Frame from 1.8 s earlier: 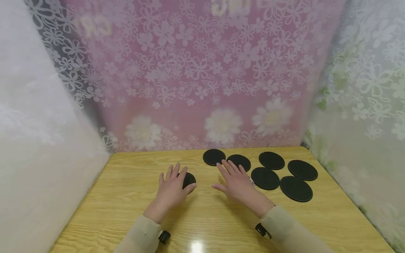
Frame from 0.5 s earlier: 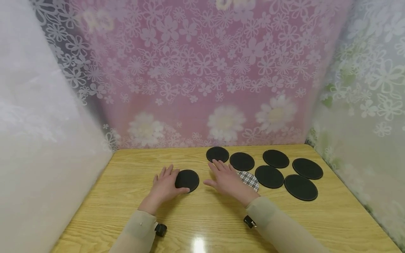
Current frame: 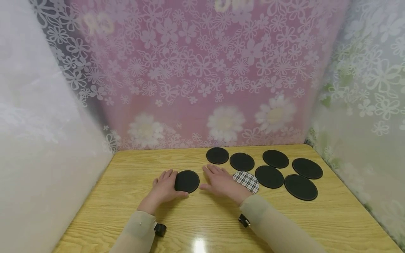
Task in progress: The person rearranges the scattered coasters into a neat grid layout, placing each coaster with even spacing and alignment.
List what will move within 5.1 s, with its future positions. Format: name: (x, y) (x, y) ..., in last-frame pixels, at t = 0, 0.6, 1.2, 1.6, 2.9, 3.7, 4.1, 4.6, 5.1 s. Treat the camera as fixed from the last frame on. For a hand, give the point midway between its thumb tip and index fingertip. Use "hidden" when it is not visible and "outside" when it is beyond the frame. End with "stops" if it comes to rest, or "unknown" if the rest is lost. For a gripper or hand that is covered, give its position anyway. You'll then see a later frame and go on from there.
black round coaster: (187, 181) (187, 181) (186, 181) (186, 181) (191, 178) (196, 178) (195, 179) (194, 181) (191, 179)
right hand: (205, 176) (201, 179) (199, 182) (199, 182) (202, 180) (206, 180) (206, 180) (205, 181) (203, 181)

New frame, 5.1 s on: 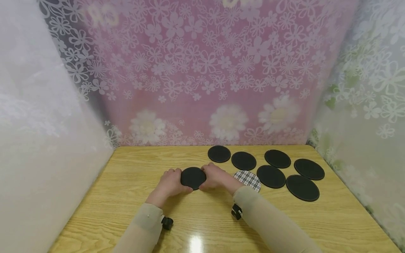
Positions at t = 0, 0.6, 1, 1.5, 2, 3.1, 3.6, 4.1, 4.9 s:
left hand: (190, 181) (191, 180) (190, 172) (194, 167) (203, 159) (213, 158) (214, 157) (215, 158) (211, 155)
right hand: (204, 179) (204, 178) (207, 176) (217, 165) (225, 157) (229, 156) (228, 154) (229, 158) (223, 155)

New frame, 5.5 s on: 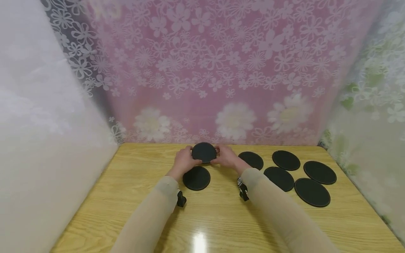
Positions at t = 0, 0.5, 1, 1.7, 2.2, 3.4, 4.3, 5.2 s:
left hand: (201, 154) (197, 156) (196, 159) (196, 159) (195, 155) (227, 167) (248, 180) (249, 186)
right hand: (216, 154) (212, 156) (212, 157) (211, 157) (213, 157) (252, 175) (263, 184) (265, 189)

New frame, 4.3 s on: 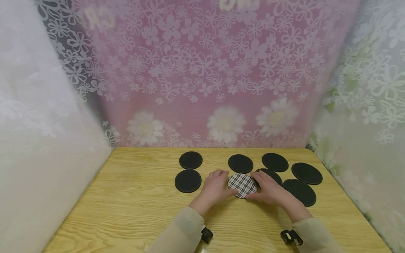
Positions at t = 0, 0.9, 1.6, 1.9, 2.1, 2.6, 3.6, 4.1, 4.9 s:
plaid round coaster: (242, 186) (243, 186) (243, 188) (243, 186) (243, 186) (240, 182) (217, 178) (215, 178) (215, 181)
left hand: (237, 181) (238, 187) (239, 189) (238, 188) (238, 187) (235, 182) (213, 179) stops
right hand: (251, 185) (253, 189) (255, 191) (255, 190) (255, 189) (252, 184) (229, 179) (226, 180) (227, 183)

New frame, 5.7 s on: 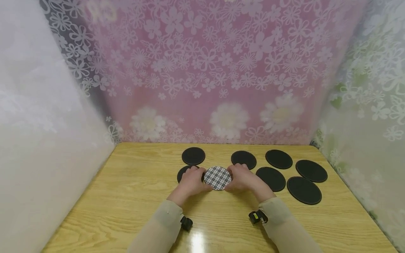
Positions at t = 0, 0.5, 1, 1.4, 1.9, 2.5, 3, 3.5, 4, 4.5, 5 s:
left hand: (214, 179) (214, 180) (213, 180) (216, 174) (226, 164) (235, 159) (240, 161) (240, 162) (241, 163) (242, 163) (239, 159)
right hand: (230, 181) (230, 181) (231, 181) (236, 168) (248, 160) (254, 160) (255, 162) (255, 164) (258, 165) (258, 164) (255, 160)

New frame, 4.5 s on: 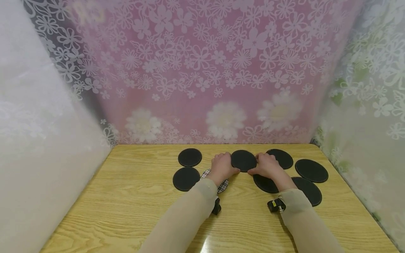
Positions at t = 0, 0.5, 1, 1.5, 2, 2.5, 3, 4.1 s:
black round coaster: (244, 160) (240, 157) (230, 154) (220, 153) (214, 154) (214, 156) stops
left hand: (239, 163) (235, 160) (227, 158) (217, 157) (211, 157) stops
right hand: (256, 165) (252, 160) (243, 157) (232, 154) (227, 156) (226, 157) stops

